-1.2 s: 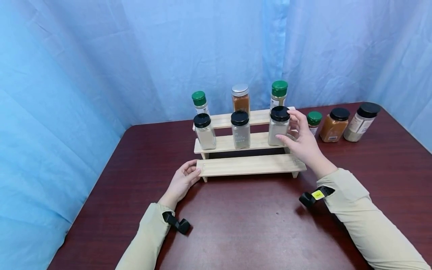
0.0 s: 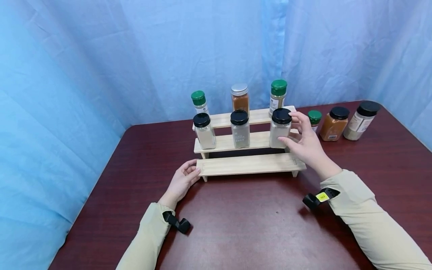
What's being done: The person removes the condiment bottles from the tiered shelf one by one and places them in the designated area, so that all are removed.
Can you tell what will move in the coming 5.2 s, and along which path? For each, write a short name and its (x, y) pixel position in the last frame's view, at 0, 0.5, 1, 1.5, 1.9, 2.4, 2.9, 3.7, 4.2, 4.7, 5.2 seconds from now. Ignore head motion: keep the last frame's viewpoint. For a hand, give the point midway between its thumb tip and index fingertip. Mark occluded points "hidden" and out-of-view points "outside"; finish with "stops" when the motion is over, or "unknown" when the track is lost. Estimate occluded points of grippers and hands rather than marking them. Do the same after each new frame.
black-lidded jar of light gray powder: (280, 128) (285, 135) (288, 147) (306, 153) (322, 154) (329, 150) (330, 147) (317, 142) (316, 140) stops
right hand: (287, 125) (294, 133) (297, 145) (314, 150) (328, 150) (336, 145) (336, 142) (324, 137) (326, 137) stops

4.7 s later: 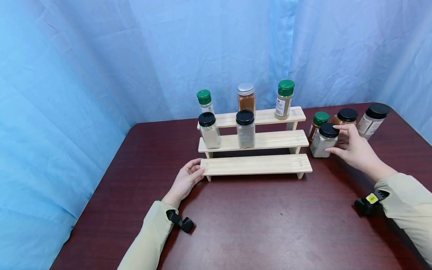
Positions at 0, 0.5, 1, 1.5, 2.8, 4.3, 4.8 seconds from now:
right hand: (335, 138) (334, 137) (335, 134) (345, 127) (289, 140) (251, 128) (250, 129)

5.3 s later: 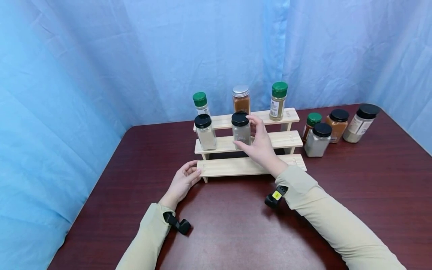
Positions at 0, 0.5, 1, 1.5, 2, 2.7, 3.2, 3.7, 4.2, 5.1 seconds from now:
black-lidded jar of gray pepper: (241, 131) (241, 131) (244, 131) (250, 135) (265, 144) (288, 150) (311, 153) (338, 152) (353, 148) (348, 140)
right hand: (244, 129) (244, 129) (247, 130) (254, 135) (271, 145) (293, 149) (318, 153) (343, 152) (359, 144) (352, 135)

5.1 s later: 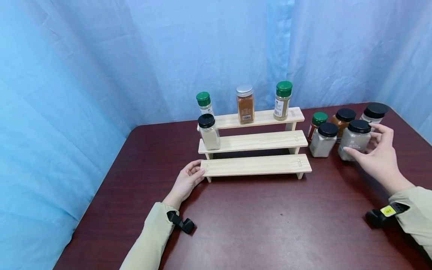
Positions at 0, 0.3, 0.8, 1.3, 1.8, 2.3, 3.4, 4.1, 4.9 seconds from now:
right hand: (360, 135) (359, 135) (356, 136) (356, 136) (357, 136) (363, 134) (331, 142) (298, 147) (261, 144)

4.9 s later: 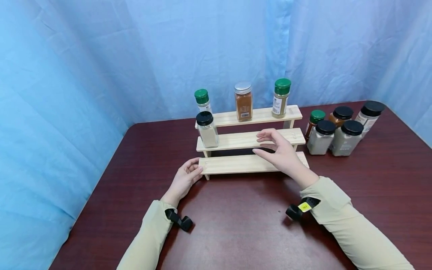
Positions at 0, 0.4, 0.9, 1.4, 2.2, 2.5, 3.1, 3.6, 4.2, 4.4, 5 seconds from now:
black-lidded jar of cream powder: (207, 129) (207, 129) (207, 129) (207, 129) (207, 130) (207, 131) (212, 135) (217, 139) (225, 148) (229, 150) (248, 155)
right hand: (259, 142) (241, 137) (223, 129) (212, 130) (213, 128) (213, 129) (218, 131) (224, 137) (232, 145) (236, 147) (257, 152)

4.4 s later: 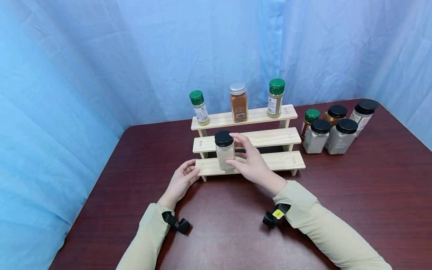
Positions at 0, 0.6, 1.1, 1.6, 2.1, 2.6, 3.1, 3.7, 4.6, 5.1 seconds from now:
black-lidded jar of cream powder: (225, 151) (245, 155) (263, 154) (296, 150) (330, 152) (361, 152) (377, 147) (372, 143) (370, 138) (371, 136)
right hand: (232, 148) (253, 152) (271, 152) (304, 148) (337, 148) (369, 147) (386, 138) (381, 136) (380, 131) (381, 129)

